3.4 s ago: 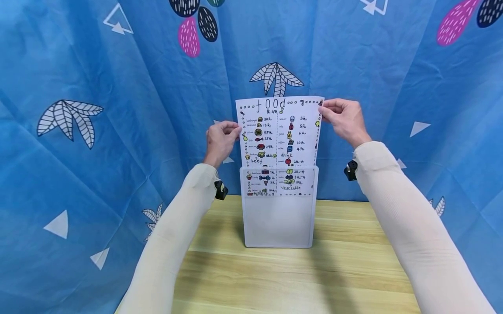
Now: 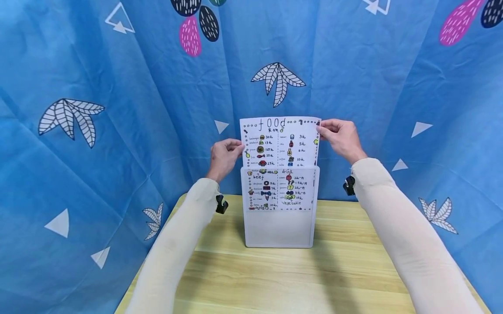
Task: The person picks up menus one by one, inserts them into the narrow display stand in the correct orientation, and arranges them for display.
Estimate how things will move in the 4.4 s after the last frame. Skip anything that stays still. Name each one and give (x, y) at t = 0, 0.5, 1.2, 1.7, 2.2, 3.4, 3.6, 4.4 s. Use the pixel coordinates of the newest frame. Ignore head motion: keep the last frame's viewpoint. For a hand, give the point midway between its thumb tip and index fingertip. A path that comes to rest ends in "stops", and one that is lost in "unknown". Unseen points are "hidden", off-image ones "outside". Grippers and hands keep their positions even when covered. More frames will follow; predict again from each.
hand-drawn food menu sheet: (280, 167) (280, 167) (279, 171) (279, 174) (279, 176) (279, 180) (279, 181) (279, 186)
left hand: (240, 145) (239, 134) (237, 137) (238, 141) (239, 144) (238, 136) (238, 137) (239, 143)
right hand: (314, 127) (314, 128) (315, 125) (315, 129) (315, 131) (313, 134) (313, 135) (313, 142)

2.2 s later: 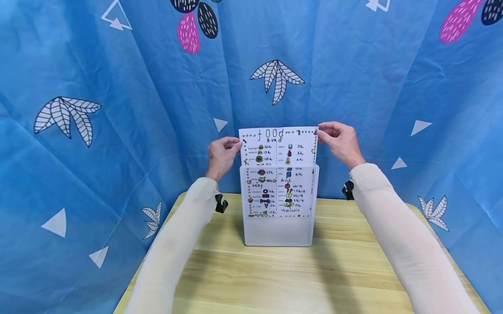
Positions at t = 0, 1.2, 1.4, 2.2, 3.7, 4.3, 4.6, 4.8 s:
hand-drawn food menu sheet: (279, 174) (278, 179) (279, 180) (279, 185) (279, 194) (280, 197) stops
left hand: (238, 142) (237, 134) (237, 136) (239, 141) (241, 153) (241, 156) stops
right hand: (314, 129) (313, 133) (313, 134) (313, 140) (312, 151) (311, 155) stops

